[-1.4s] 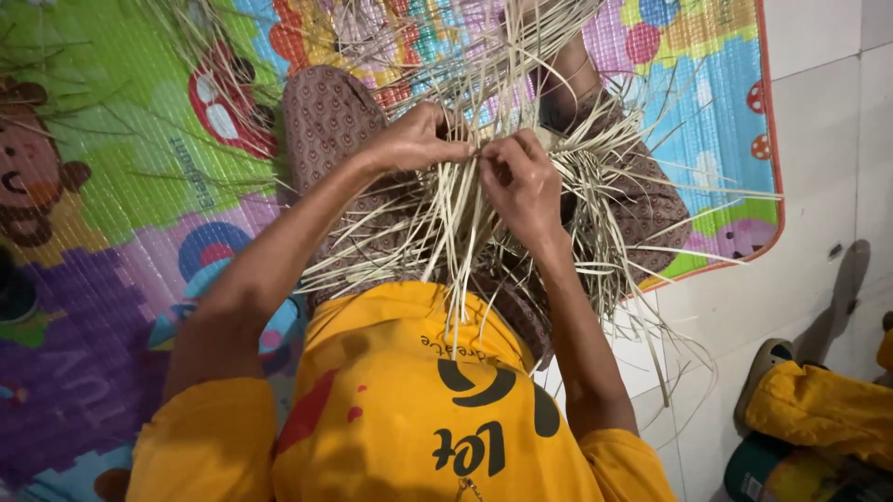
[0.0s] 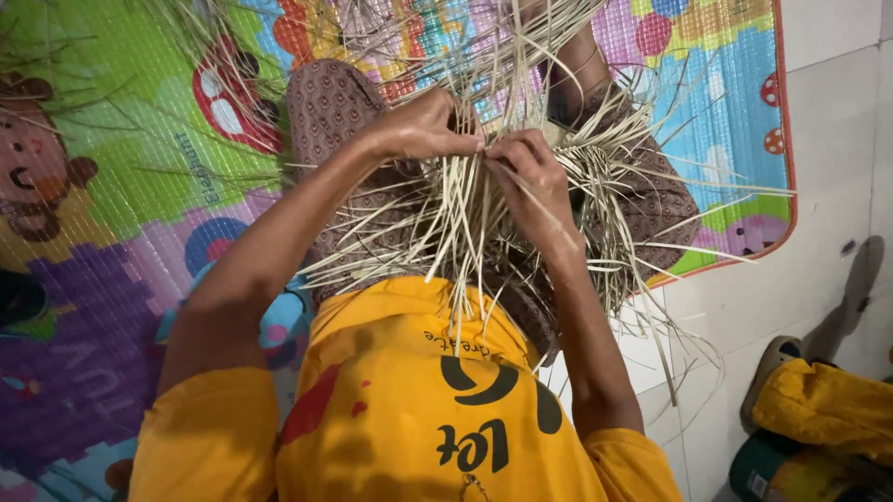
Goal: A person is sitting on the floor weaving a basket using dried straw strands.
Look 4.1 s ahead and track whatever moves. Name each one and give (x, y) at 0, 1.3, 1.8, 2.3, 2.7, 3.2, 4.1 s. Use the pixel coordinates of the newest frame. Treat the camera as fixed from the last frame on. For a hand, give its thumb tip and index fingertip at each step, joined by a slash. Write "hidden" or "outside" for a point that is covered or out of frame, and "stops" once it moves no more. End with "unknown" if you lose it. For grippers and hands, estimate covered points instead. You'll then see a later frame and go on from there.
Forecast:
left hand: (479, 143)/(450, 117) (484, 140)/(463, 126) (479, 141)/(458, 122) (483, 138)/(460, 117) (478, 143)/(471, 136) (478, 140)/(474, 129) (475, 145)/(478, 136)
right hand: (486, 158)/(491, 152) (488, 131)/(496, 125) (495, 146)/(501, 138) (487, 144)/(493, 140) (493, 141)/(498, 134) (488, 156)/(487, 152) (488, 166)/(499, 166)

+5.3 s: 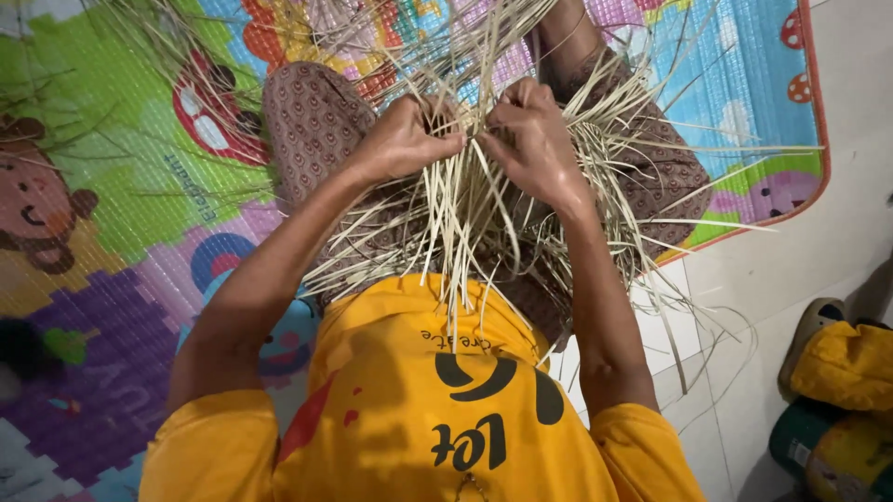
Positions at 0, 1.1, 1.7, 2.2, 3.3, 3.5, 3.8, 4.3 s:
left hand: (455, 140)/(454, 122) (456, 129)/(417, 128) (451, 138)/(431, 125) (434, 126)/(419, 125) (409, 126)/(405, 133) (416, 133)/(414, 130) (429, 140)/(426, 132) (434, 136)/(426, 132)
right hand: (477, 136)/(493, 137) (456, 176)/(472, 183) (468, 125)/(468, 110) (476, 112)/(481, 109) (453, 160)/(460, 154) (451, 156)/(461, 148) (451, 139)/(459, 135) (452, 133)/(462, 133)

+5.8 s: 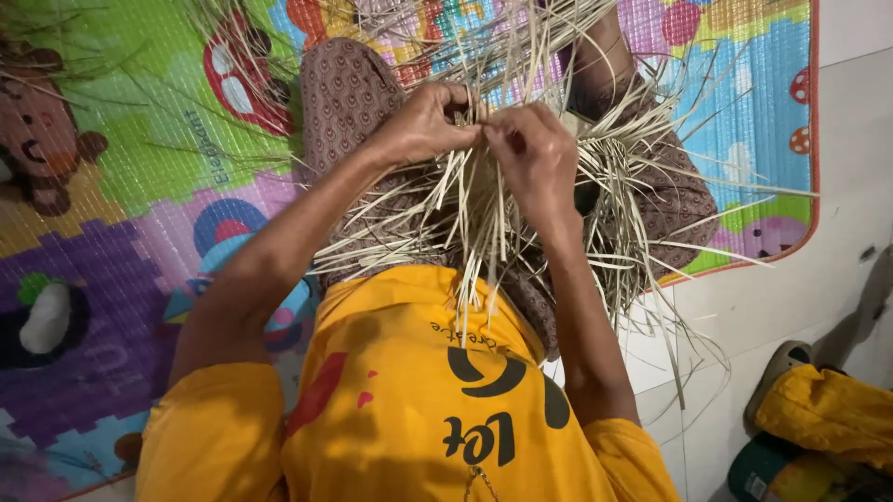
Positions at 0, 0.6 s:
right hand: (493, 128)/(495, 117) (499, 137)/(499, 141)

